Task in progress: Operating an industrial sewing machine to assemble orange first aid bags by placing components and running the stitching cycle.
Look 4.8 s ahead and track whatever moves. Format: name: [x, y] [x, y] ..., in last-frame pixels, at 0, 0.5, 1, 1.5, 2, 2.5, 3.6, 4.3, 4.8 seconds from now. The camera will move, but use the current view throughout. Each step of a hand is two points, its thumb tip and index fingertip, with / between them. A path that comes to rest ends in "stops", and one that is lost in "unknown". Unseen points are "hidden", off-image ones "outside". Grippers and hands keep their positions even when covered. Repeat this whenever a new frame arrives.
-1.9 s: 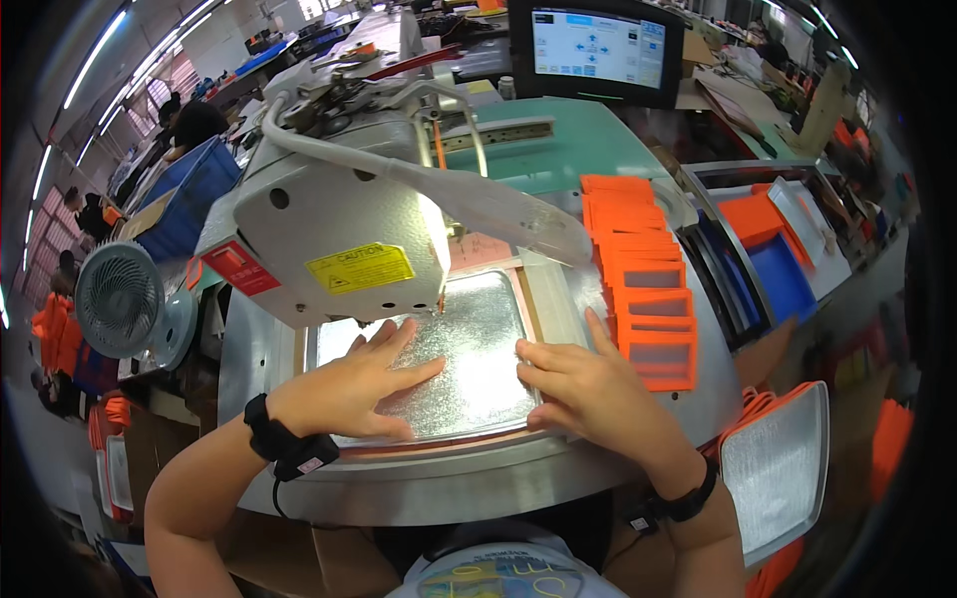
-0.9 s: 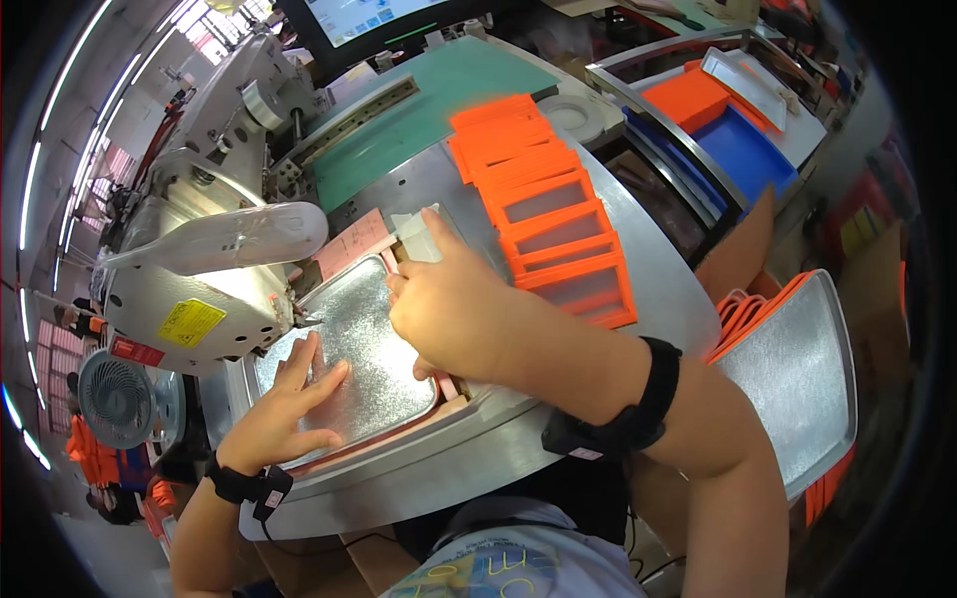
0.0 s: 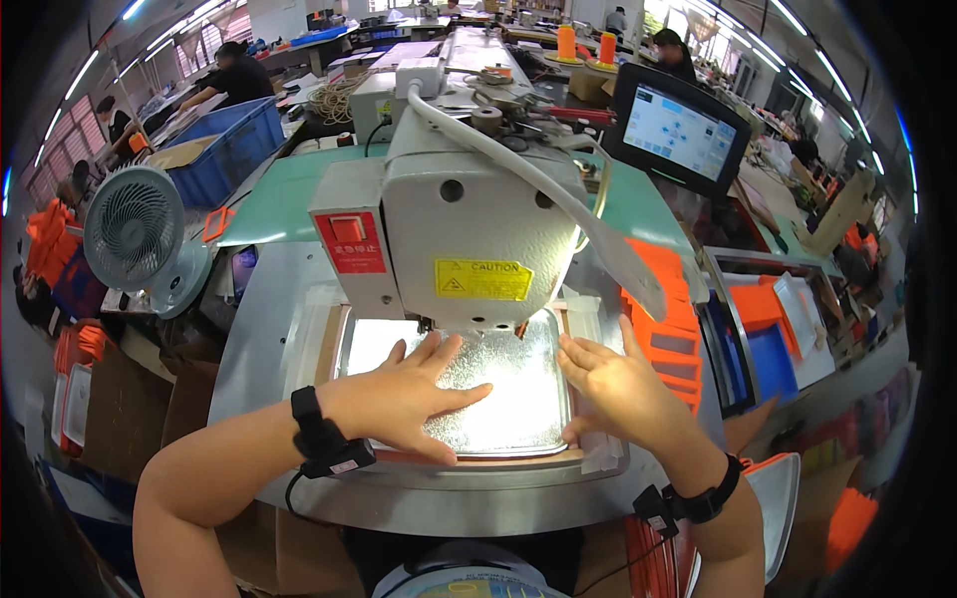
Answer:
orange first aid bag shell with silver lining: [456, 389] [453, 395] [455, 391] [431, 390] [415, 368] [428, 351] [464, 351] [457, 378] [443, 377]
left hand: [449, 467]/[483, 392] [449, 468]/[483, 396] [450, 466]/[485, 394] [425, 470]/[462, 393] [406, 447]/[444, 376] [406, 395]/[429, 339] [458, 378]/[461, 336] [372, 374]/[359, 319] [335, 373]/[339, 325]
right hand: [569, 438]/[564, 353] [566, 445]/[564, 363] [567, 444]/[564, 360] [545, 450]/[543, 361] [523, 428]/[527, 352] [515, 384]/[518, 337] [561, 362]/[549, 304] [560, 394]/[577, 375] [548, 385]/[560, 379]

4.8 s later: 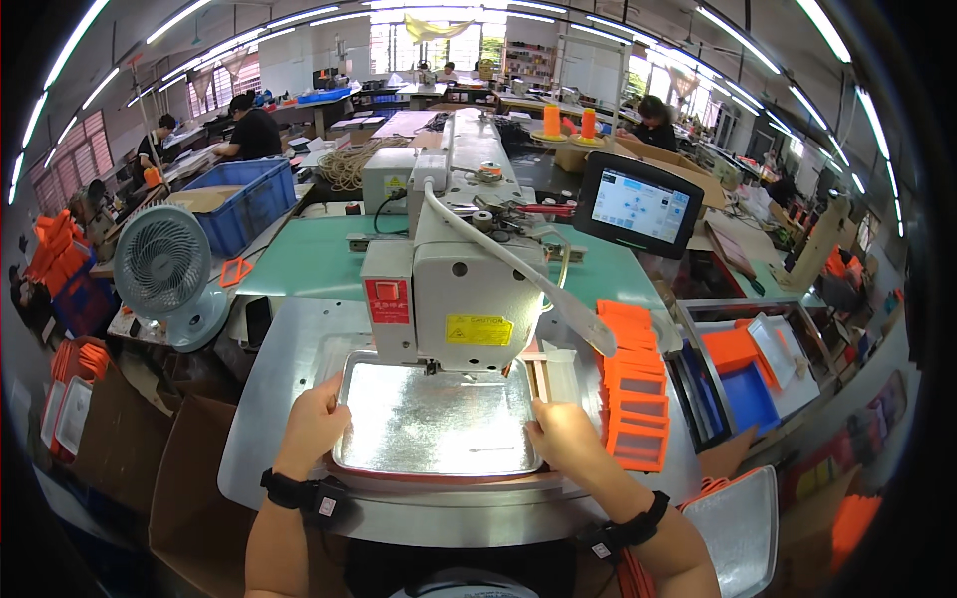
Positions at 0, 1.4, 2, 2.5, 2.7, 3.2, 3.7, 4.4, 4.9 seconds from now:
orange first aid bag shell with silver lining: [437, 417] [394, 421] [304, 416] [238, 435] [283, 379] [279, 384] [320, 348] [177, 441] [188, 455]
left hand: [343, 411]/[347, 371] [295, 418]/[287, 373] [339, 484]/[305, 445] [237, 484]/[220, 449] [284, 437]/[266, 402] [255, 425]/[270, 390] [295, 402]/[306, 379] [225, 434]/[250, 400] [222, 446]/[235, 464]
right hand: [528, 424]/[539, 419] [484, 425]/[483, 410] [424, 460]/[415, 440] [477, 435]/[477, 427] [522, 378]/[526, 382] [452, 483]/[438, 469] [516, 368]/[521, 374] [500, 434]/[493, 424] [497, 444]/[491, 435]

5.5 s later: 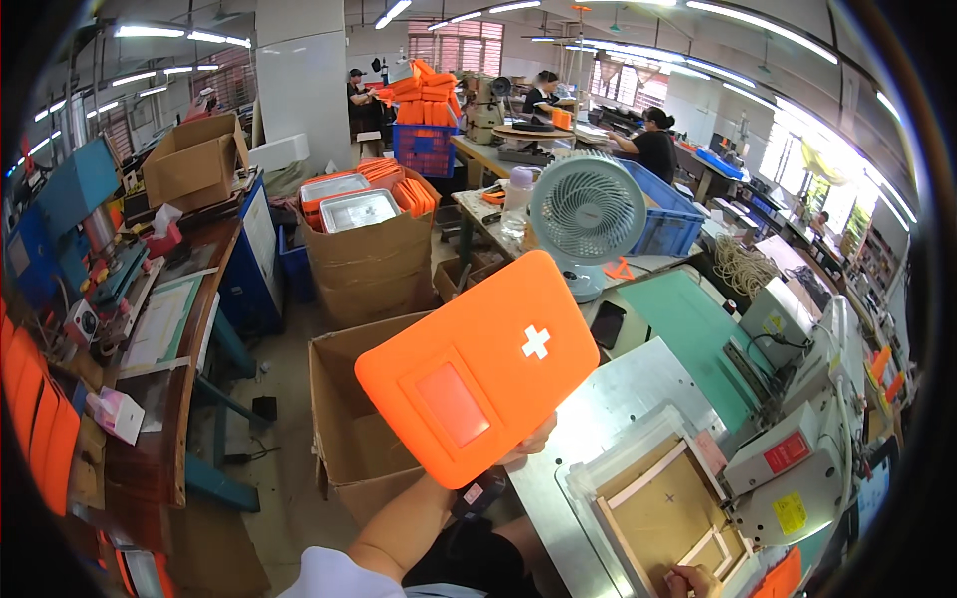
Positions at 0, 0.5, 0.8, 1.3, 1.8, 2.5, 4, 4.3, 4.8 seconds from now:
orange first aid bag shell with silver lining: [478, 368] [371, 349] [413, 405] hidden hidden hidden hidden hidden hidden
orange-framed clear window pocket: outside outside outside outside outside outside [691, 570] stops
left hand: [497, 388]/[509, 400] [331, 356]/[319, 336] [385, 392]/[380, 370] [460, 369]/[462, 337] [628, 594]/[672, 575] [635, 539]/[675, 520] [644, 573]/[688, 552] [650, 572]/[693, 551] [650, 565]/[688, 555]
right hand: [675, 577]/[674, 572] [675, 579]/[671, 573] [678, 578]/[677, 573] outside outside outside [688, 582]/[688, 580] [699, 576]/[710, 570] [692, 585]/[713, 562]

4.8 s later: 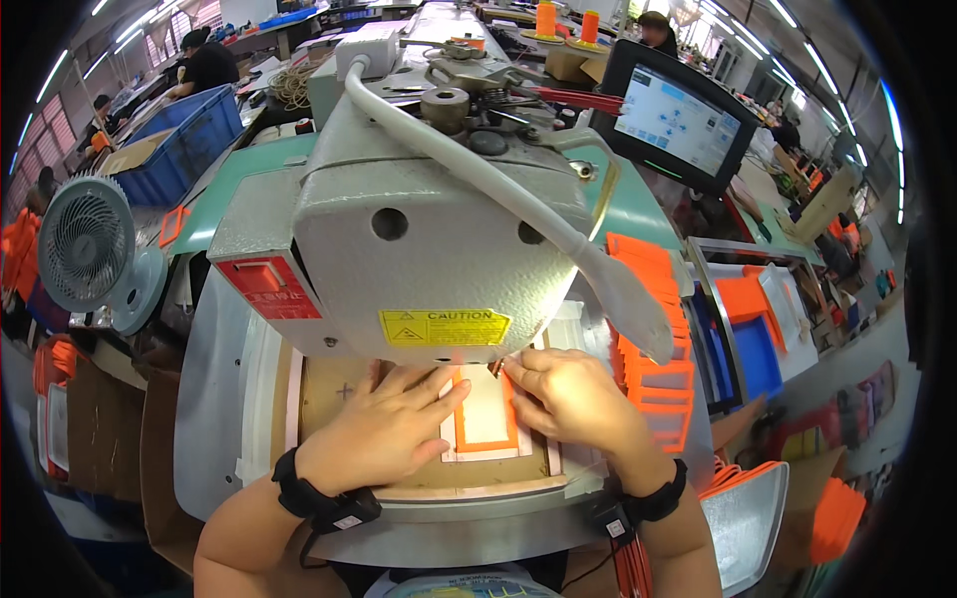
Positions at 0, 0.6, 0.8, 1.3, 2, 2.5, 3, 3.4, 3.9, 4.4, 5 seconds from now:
orange first aid bag shell with silver lining: [742, 526] [742, 526] [742, 526] [742, 526] [735, 531] [731, 530] [756, 523] [836, 500] [644, 459] [453, 499] [403, 415]
left hand: [436, 444]/[463, 395] [435, 463]/[472, 444] [444, 463]/[490, 443] [459, 464]/[503, 436] [449, 460]/[498, 436] [444, 454]/[476, 441] [446, 457]/[475, 445] [448, 472]/[485, 452] [455, 566]/[458, 497] [315, 527]/[311, 524] [313, 466]/[328, 459]
right hand: [517, 404]/[510, 362] [519, 435]/[510, 361] [516, 438]/[509, 363] [519, 405]/[505, 370] [673, 577]/[683, 578] [673, 573]/[676, 568] [730, 575]/[729, 578] unknown

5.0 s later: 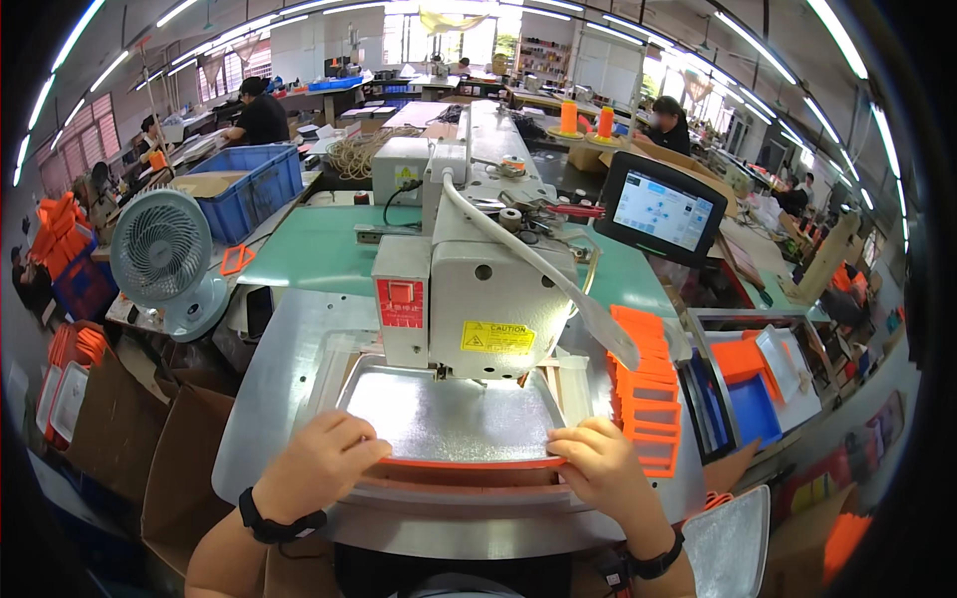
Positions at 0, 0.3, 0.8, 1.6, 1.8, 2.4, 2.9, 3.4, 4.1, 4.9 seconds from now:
orange first aid bag shell with silver lining: [452, 417] [454, 423] [458, 422] [473, 422] [473, 422] [499, 420] [522, 419] [524, 416] [467, 426] [452, 424]
left hand: [367, 460]/[383, 452] [378, 481]/[401, 469] [386, 488]/[403, 472] [415, 473]/[455, 407] [420, 469]/[456, 413] [434, 482]/[469, 424] [425, 485]/[455, 424] [432, 484]/[462, 428] [448, 502]/[482, 436] [447, 504]/[484, 442]
right hand: [562, 464]/[557, 450] [554, 483]/[550, 469] [548, 497]/[544, 474] [541, 501]/[545, 477] [541, 500]/[545, 479] [557, 466]/[547, 455] [551, 416]/[547, 416] [545, 455]/[552, 435] [558, 469]/[555, 408] unknown

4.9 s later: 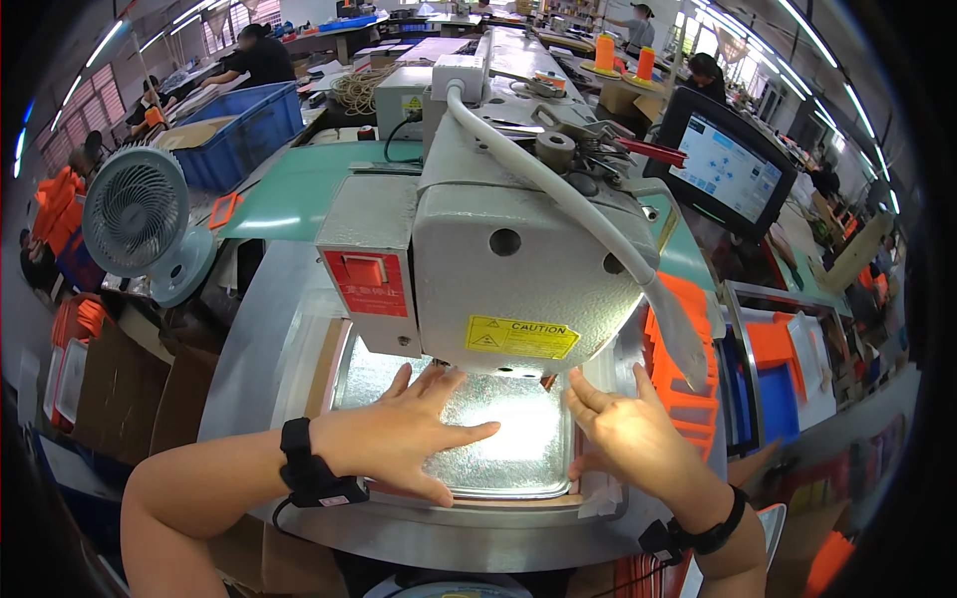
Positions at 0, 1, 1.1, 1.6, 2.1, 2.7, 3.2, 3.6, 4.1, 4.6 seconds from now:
orange first aid bag shell with silver lining: [453, 422] [426, 412] [418, 410] [422, 375] [440, 376] [485, 380] [478, 369] [461, 405] [461, 400] [401, 418]
left hand: [445, 503]/[492, 430] [413, 501]/[461, 425] [403, 499]/[452, 423] [407, 456]/[452, 384] [411, 407]/[427, 356] [462, 414]/[460, 365] [465, 410]/[474, 353] [437, 491]/[462, 418] [345, 392]/[354, 347] [281, 426]/[267, 362]

